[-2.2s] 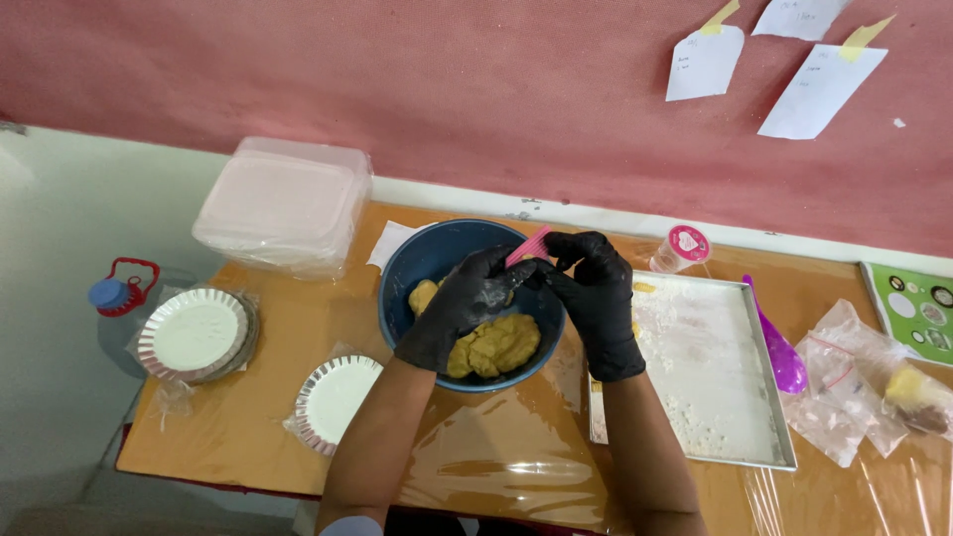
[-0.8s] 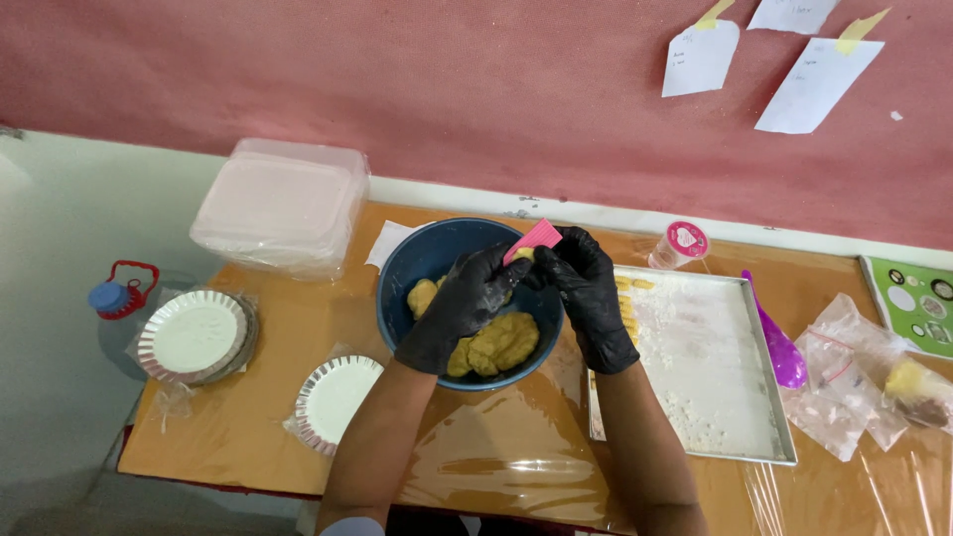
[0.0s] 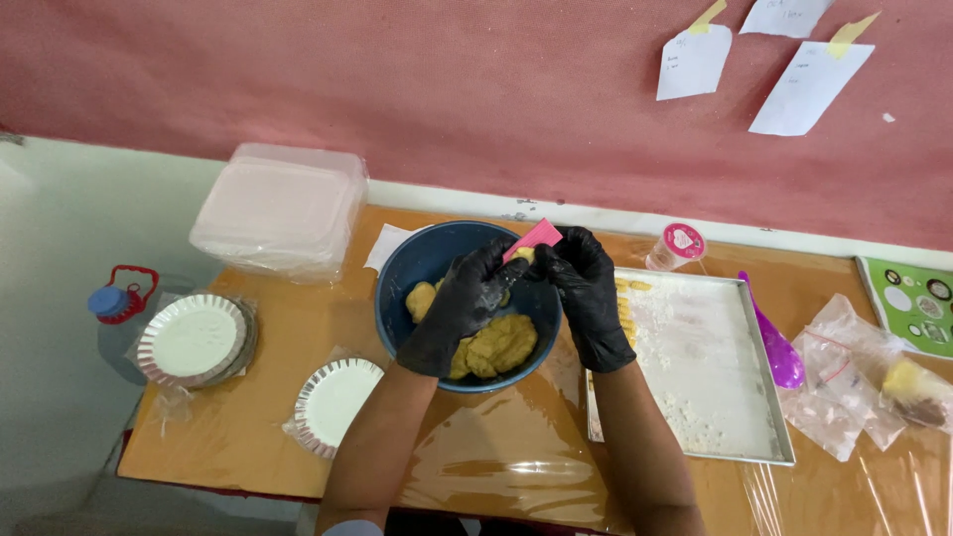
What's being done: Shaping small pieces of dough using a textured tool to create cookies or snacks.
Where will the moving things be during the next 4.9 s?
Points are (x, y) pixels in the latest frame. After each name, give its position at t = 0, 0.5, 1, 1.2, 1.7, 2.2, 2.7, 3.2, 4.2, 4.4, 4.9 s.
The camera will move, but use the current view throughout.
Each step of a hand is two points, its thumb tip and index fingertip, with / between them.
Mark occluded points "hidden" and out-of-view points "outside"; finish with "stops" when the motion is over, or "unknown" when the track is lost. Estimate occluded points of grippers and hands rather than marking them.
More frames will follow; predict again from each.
pink ridged plastic paddle: (535, 241) (539, 237) (539, 240) (536, 238) (517, 230) (504, 233) (479, 237) (477, 242) (484, 238) (495, 235) (494, 234)
small yellow dough piece: (524, 255) (527, 257) (527, 256) (526, 255) (511, 242) (506, 244) (490, 247) (488, 251) (493, 243) (504, 242) (506, 244)
left hand: (525, 265)/(522, 249) (523, 266)/(520, 255) (524, 257)/(518, 251) (520, 251)/(517, 253) (512, 240)/(502, 236) (517, 266)/(505, 232) (506, 258)/(485, 213) (507, 254)/(480, 240) (507, 249)/(490, 236) stops
right hand: (530, 246)/(543, 231) (536, 244)/(549, 229) (536, 245)/(549, 233) (537, 248)/(547, 236) (503, 267)/(502, 257) (516, 268)/(520, 241) (511, 271)/(500, 250) (516, 281)/(516, 249) (504, 275)/(516, 247) (518, 268)/(519, 244) (511, 263)/(519, 246)

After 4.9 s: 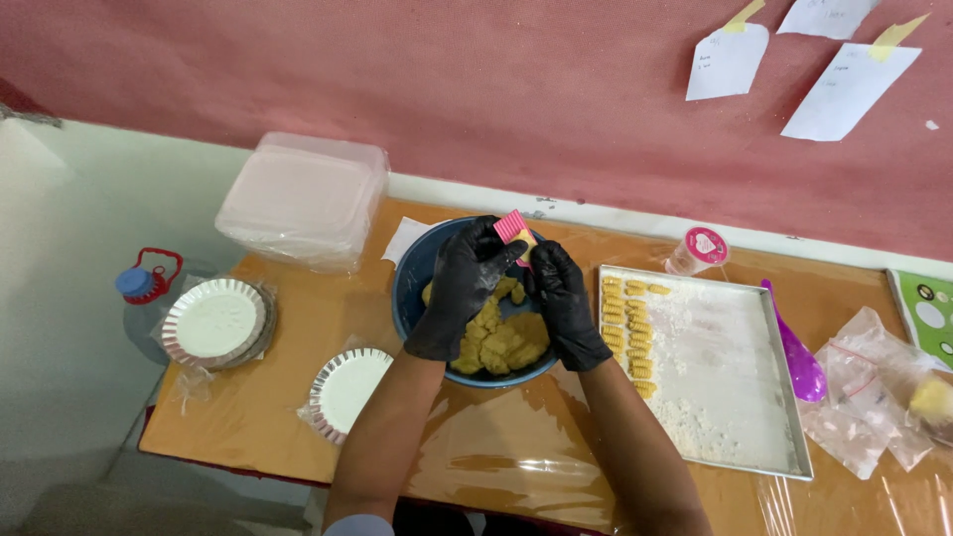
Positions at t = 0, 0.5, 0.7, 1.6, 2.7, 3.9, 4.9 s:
pink ridged plastic paddle: (514, 232) (516, 233) (517, 233) (520, 234) (507, 240) (508, 252) (511, 245)
small yellow dough piece: (526, 243) (529, 244) (531, 245) (527, 246) (517, 246) (511, 258) (515, 251)
right hand: (529, 262)/(537, 246) (517, 249)/(517, 250) (514, 253)/(518, 252) (525, 259)/(516, 246) (522, 265)/(521, 272) (508, 272)/(511, 277) (518, 267)/(520, 268)

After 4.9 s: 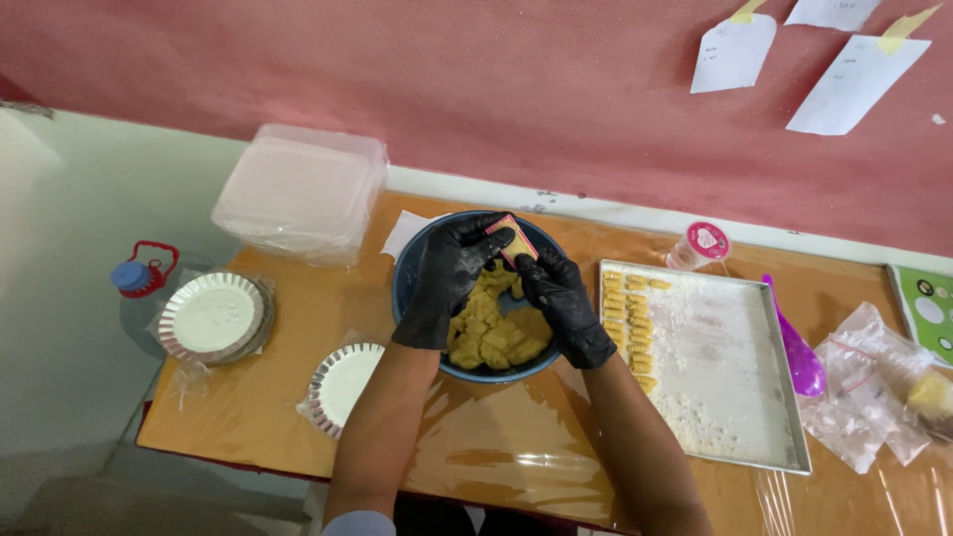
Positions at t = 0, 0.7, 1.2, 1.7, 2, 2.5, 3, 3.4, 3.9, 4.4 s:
pink ridged plastic paddle: (511, 238) (511, 241) (505, 243) (484, 220) stops
small yellow dough piece: (515, 244) (512, 244) (506, 246) (482, 217) (481, 220) (482, 219) (483, 219) (492, 215) (491, 214) (485, 214)
left hand: (518, 234)/(510, 219) (501, 227)/(497, 223) (497, 220)/(494, 220) (500, 219)/(494, 223) (500, 223)/(494, 235) (508, 227)/(501, 233) (510, 226)/(502, 231) (509, 227)/(504, 230) (528, 239)/(435, 160) (512, 232)/(441, 166)

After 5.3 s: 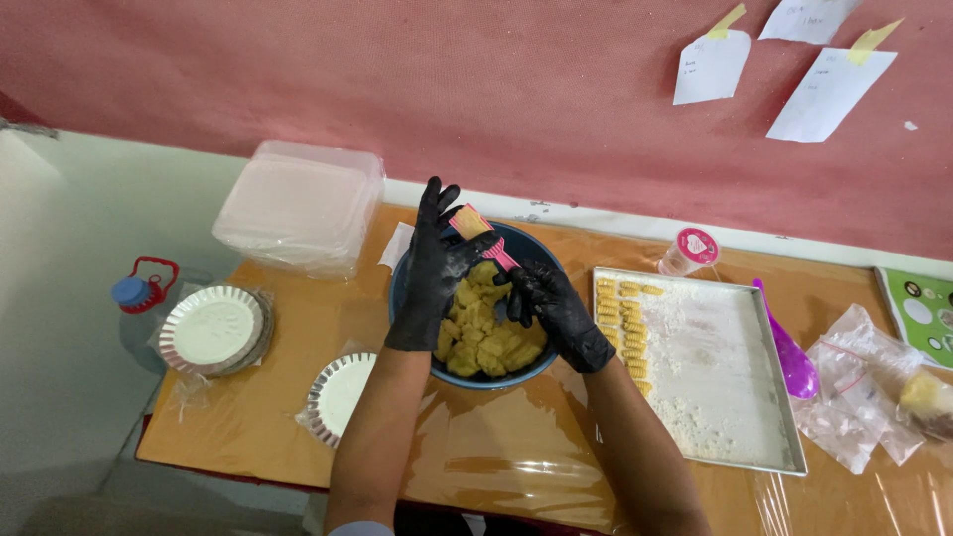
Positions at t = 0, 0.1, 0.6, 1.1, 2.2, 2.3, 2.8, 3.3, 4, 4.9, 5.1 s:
pink ridged plastic paddle: (476, 229) (476, 230) (516, 210) (549, 254) (543, 259) (543, 259) (545, 259) (546, 251) (537, 230) (507, 192) (476, 174)
small yellow dough piece: (471, 223) (469, 222) (518, 200) (561, 250) (563, 253) (564, 250) (567, 256) (580, 242) (674, 305) (643, 297) (643, 297)
left hand: (497, 240)/(434, 182) (494, 235)/(432, 181) (516, 251)/(509, 233) (515, 263)/(512, 244) (514, 266)/(513, 247) (516, 269)/(514, 250) (523, 273)/(518, 254) (516, 265)/(514, 252) (506, 244)/(505, 233) (470, 230)/(482, 223) (470, 222)/(479, 209)
right hand: (517, 281)/(506, 276) (515, 276)/(503, 279) (503, 271)/(502, 253) (547, 289)/(577, 215) (557, 258)/(577, 221) (561, 257)/(577, 222) (543, 256)/(564, 227) (569, 247)/(580, 237) (671, 320)/(680, 299) (640, 283)/(642, 265) (552, 284)/(551, 266)

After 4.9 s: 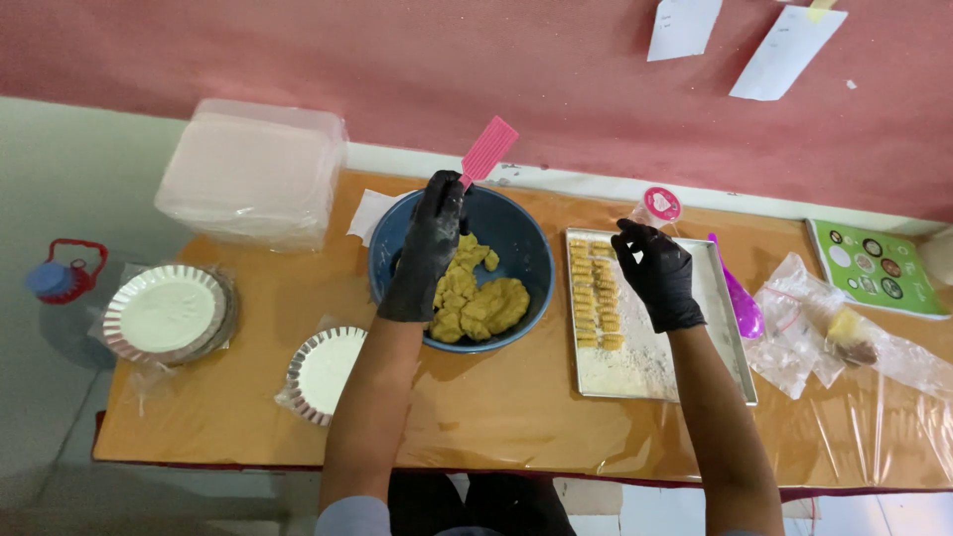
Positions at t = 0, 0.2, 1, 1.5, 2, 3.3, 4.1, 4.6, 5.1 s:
pink ridged plastic paddle: (488, 150) (454, 132) (427, 151) (457, 172) (461, 186) (429, 186) (440, 184) (394, 178) (484, 199)
small yellow dough piece: hidden hidden hidden (512, 219) (507, 209) (504, 201) (511, 213) (552, 202) (571, 196)
left hand: (452, 192)/(463, 184) (450, 183)/(458, 170) (459, 188)/(459, 189) (509, 220)/(492, 192) (510, 217)/(497, 199) (500, 202)/(457, 218) (505, 215)/(467, 220) (471, 182)/(434, 206) (495, 243)/(474, 230)
right hand: (616, 240)/(619, 223) (537, 243)/(537, 226) (483, 249)/(492, 238) (500, 229)/(510, 196) (548, 202)/(547, 174) (531, 218)/(545, 200) (513, 224)/(527, 198) (539, 212)/(551, 194) (568, 207)/(590, 195)

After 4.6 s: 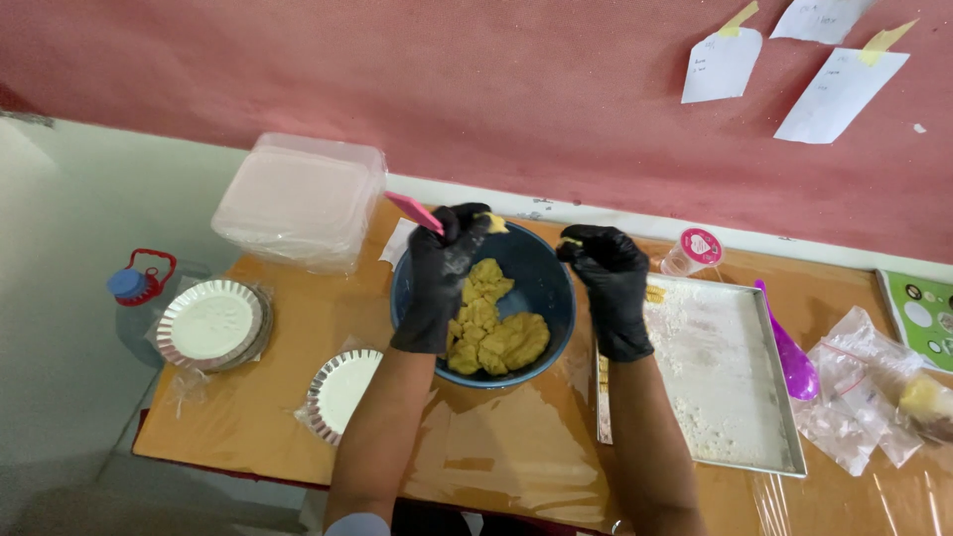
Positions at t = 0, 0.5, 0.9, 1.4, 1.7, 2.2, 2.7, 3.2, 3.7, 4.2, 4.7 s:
pink ridged plastic paddle: (415, 211) (505, 234) (520, 249) (516, 233) (541, 230) (542, 230) (539, 238) (546, 248) stops
small yellow dough piece: (572, 241) (590, 236) (574, 241) (568, 246) (534, 254) (531, 247) (533, 253) stops
left hand: (489, 218)/(452, 240) (514, 278)/(494, 263) (507, 299)/(492, 268) (515, 268)/(495, 250) (518, 258)/(518, 241) (520, 276)/(528, 257) (533, 250)/(525, 248) (538, 257)/(526, 262) (541, 264)/(529, 261) (548, 262)/(534, 261) (542, 263)/(535, 255)
right hand: (558, 250)/(571, 233) (586, 247)/(609, 236) (569, 249)/(590, 235) (565, 256)/(579, 238) (534, 264)/(545, 241) (534, 252)/(543, 237) (552, 259)/(547, 232) (560, 240)/(566, 222) stops

